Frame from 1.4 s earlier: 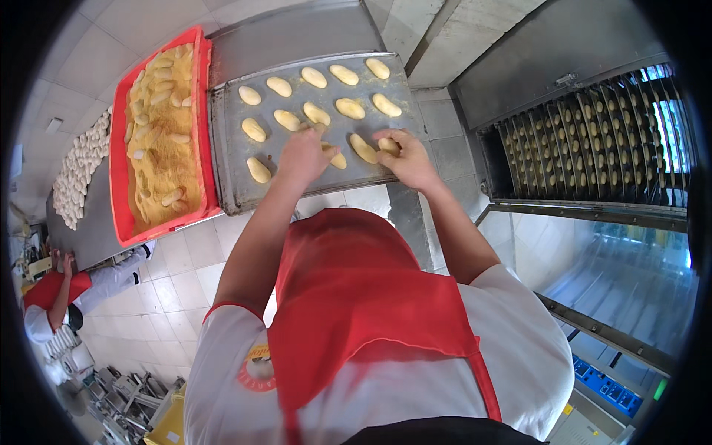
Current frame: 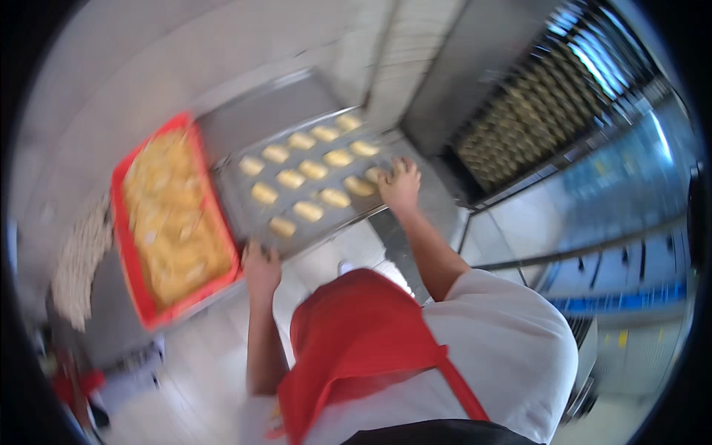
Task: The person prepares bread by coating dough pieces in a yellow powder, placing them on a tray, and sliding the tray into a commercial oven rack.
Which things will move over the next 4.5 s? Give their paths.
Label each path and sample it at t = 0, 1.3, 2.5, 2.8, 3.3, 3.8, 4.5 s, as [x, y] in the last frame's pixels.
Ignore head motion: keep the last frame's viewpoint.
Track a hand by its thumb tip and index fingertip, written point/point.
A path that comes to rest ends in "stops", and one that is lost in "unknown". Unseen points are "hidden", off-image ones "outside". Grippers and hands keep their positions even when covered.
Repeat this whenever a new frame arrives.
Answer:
metal baking tray with dough pieces: [309, 180] [477, 171] [441, 190] [444, 182] hidden hidden hidden
left hand: [273, 249]/[257, 237] [430, 218]/[424, 193] [407, 177]/[409, 169] [417, 161]/[420, 154] [369, 204]/[365, 196] [425, 221]/[421, 215] [293, 224]/[281, 203]
right hand: [378, 174]/[390, 163] [500, 206]/[496, 204] [440, 213]/[436, 214] [442, 203]/[439, 202] [457, 173]/[455, 172] [458, 248]/[455, 243] [394, 248]/[388, 233]

